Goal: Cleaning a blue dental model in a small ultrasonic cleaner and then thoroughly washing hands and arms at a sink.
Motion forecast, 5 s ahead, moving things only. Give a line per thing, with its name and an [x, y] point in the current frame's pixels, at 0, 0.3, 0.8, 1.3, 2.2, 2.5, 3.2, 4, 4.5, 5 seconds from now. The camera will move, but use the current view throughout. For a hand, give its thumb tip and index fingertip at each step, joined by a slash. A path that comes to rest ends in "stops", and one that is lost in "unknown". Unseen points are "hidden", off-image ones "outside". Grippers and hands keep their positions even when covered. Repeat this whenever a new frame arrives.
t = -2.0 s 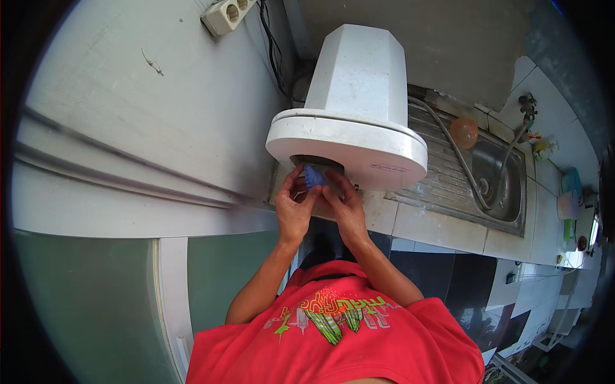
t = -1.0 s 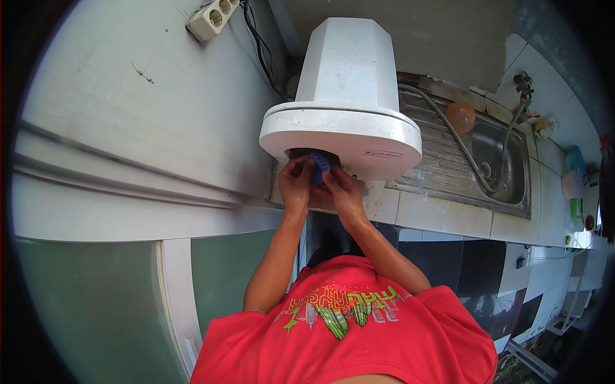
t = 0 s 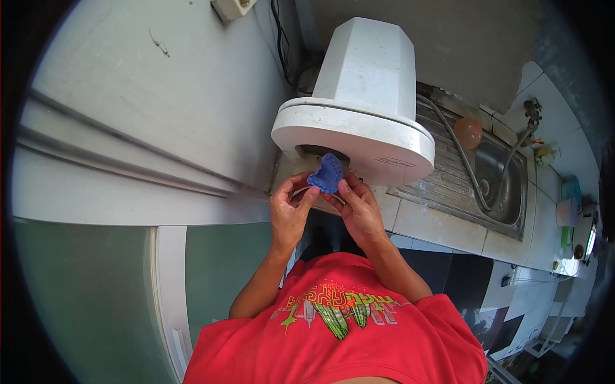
blue dental model: [327, 174] [326, 182] [319, 184] [314, 186] [318, 180] [332, 187] [422, 200] [428, 192] [428, 192] [411, 190]
grey water hose: [464, 159] [464, 159] [464, 159] [464, 159] [464, 159] [464, 159] [464, 159] [464, 159] [464, 159] [461, 173]
left hand: [313, 185]/[309, 173] [306, 186]/[307, 170] [297, 188]/[302, 173] [301, 195]/[297, 169] [299, 193]/[298, 163] [323, 202]/[311, 171] [250, 98]/[259, 99] [288, 103]/[296, 95] [279, 152]/[262, 137] [412, 205]/[403, 186]
right hand: [343, 180]/[334, 170] [333, 194]/[336, 165] [335, 193]/[330, 174] [338, 186]/[326, 175] [332, 195]/[339, 168] [343, 194]/[348, 173] [429, 198]/[432, 186] [446, 223]/[449, 216] [502, 210]/[501, 205] [508, 121]/[506, 125]

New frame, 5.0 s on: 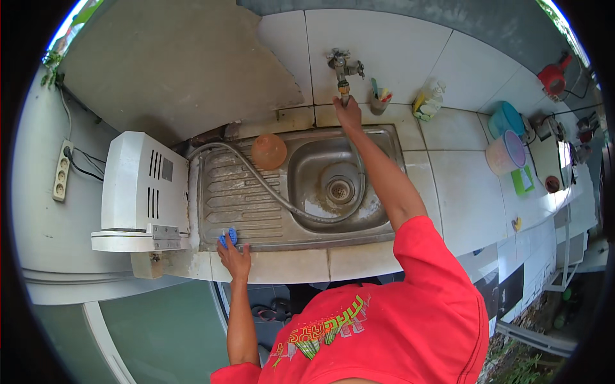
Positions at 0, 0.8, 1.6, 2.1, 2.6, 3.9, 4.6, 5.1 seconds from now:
blue dental model: [229, 238] [295, 205] [351, 147] [347, 160] [352, 156] [353, 154] [356, 168] [347, 152]
red toothbrush: [386, 97] [386, 97] [360, 152] [358, 163] [361, 161] [353, 160] [396, 82] [397, 88]
left hand: [244, 247]/[225, 235] [285, 197]/[295, 199] [340, 133]/[352, 138] [333, 154]/[349, 153] [341, 149]/[354, 149] [344, 151]/[352, 151] [349, 164]/[348, 168] [339, 153]/[343, 149]
right hand: [332, 99]/[341, 102] [373, 127]/[374, 124] [364, 156]/[366, 160] [365, 169]/[363, 169] [366, 163]/[363, 167] [363, 168]/[364, 172] [399, 83]/[401, 78] [343, 144]/[340, 147]

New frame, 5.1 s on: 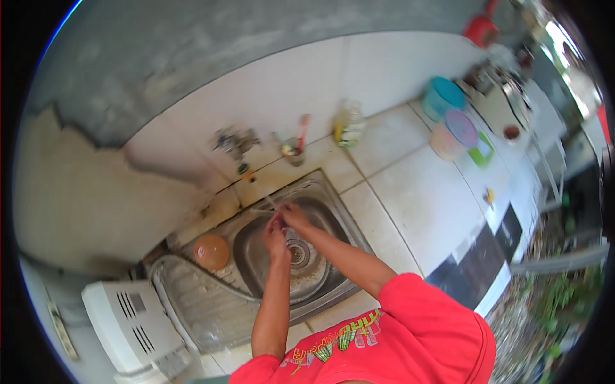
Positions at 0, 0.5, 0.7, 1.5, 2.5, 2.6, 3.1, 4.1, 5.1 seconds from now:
blue dental model: [283, 220] [389, 206] [413, 208] [421, 216] stops
left hand: [276, 221]/[278, 214] [282, 205]/[281, 208] [276, 209]/[276, 209] [243, 193]/[231, 188] [227, 140]/[224, 130] [225, 143]/[222, 133] [241, 141]/[235, 121] [340, 124]/[350, 112] [298, 227]/[312, 211]
right hand: [277, 209]/[275, 212] [381, 209]/[387, 196] [406, 212]/[414, 200] [269, 208]/[267, 208] [289, 230]/[284, 236] [297, 253]/[295, 241] [327, 177]/[322, 178] [364, 122]/[353, 117] [319, 243]/[315, 216]

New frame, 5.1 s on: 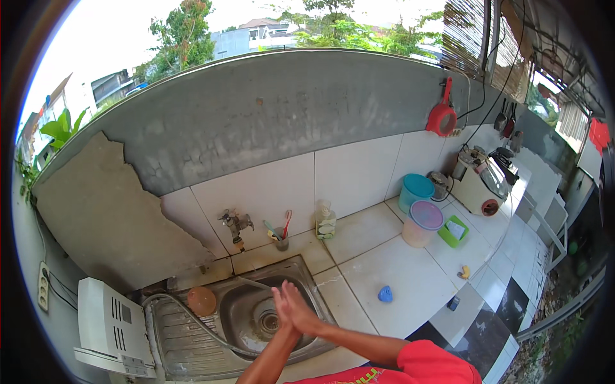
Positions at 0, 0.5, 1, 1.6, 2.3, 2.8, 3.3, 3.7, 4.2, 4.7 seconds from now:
left hand: [273, 290]/[288, 283] [223, 303]/[230, 288] [231, 305]/[242, 288] [261, 305]/[277, 296] [271, 308]/[271, 297] [268, 309]/[263, 296] [268, 307]/[275, 295] [299, 320]/[287, 292] [249, 278]/[262, 260] [224, 285]/[244, 265]
right hand: [285, 302]/[287, 283] [239, 318]/[240, 295] [241, 316]/[233, 296] [262, 310]/[252, 301] [275, 307]/[261, 300] [274, 294]/[266, 286] [263, 308]/[252, 295] [280, 284]/[273, 285] [263, 299]/[246, 301] [236, 297]/[225, 296]

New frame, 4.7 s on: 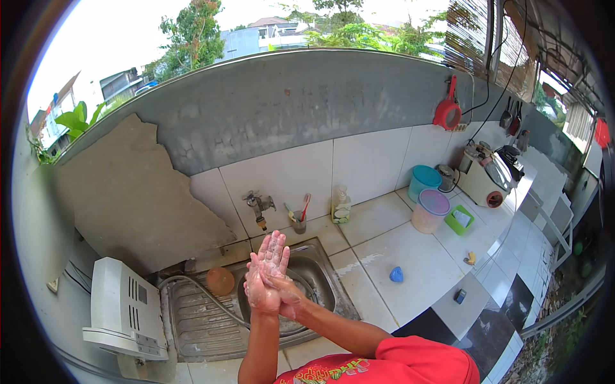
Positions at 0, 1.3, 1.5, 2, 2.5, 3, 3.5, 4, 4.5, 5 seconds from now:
left hand: [253, 253]/[271, 236] [308, 257]/[311, 247] [280, 240]/[283, 238] [299, 285]/[299, 273] [259, 199]/[252, 193] [261, 196]/[252, 194] [259, 236]/[256, 235] [256, 245]/[271, 240] [278, 243]/[283, 246] [286, 241]/[288, 242]
right hand: [262, 266]/[250, 267] [263, 204]/[246, 204] [258, 240]/[255, 243] [286, 267]/[283, 267] [272, 247]/[270, 246] [270, 240]/[273, 243] [273, 244]/[276, 247] [258, 236]/[258, 237] [271, 248]/[268, 251] [253, 281]/[244, 272]

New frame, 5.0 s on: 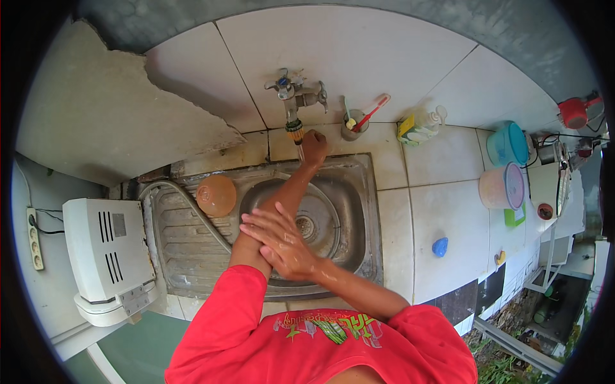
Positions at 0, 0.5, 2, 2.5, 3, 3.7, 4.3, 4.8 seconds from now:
left hand: [323, 136]/[325, 138] [315, 147]/[320, 147] [306, 165]/[311, 159] [297, 190]/[289, 176] [286, 147]/[295, 145] [283, 157]/[295, 157] [327, 133]/[333, 137] [333, 167]/[333, 166]
right hand: [268, 235]/[255, 216] [313, 143]/[303, 147] [307, 151]/[288, 148] [291, 150]/[285, 153] [288, 143]/[285, 147] [287, 154]/[286, 158] [277, 206]/[272, 215] [308, 157]/[304, 168]

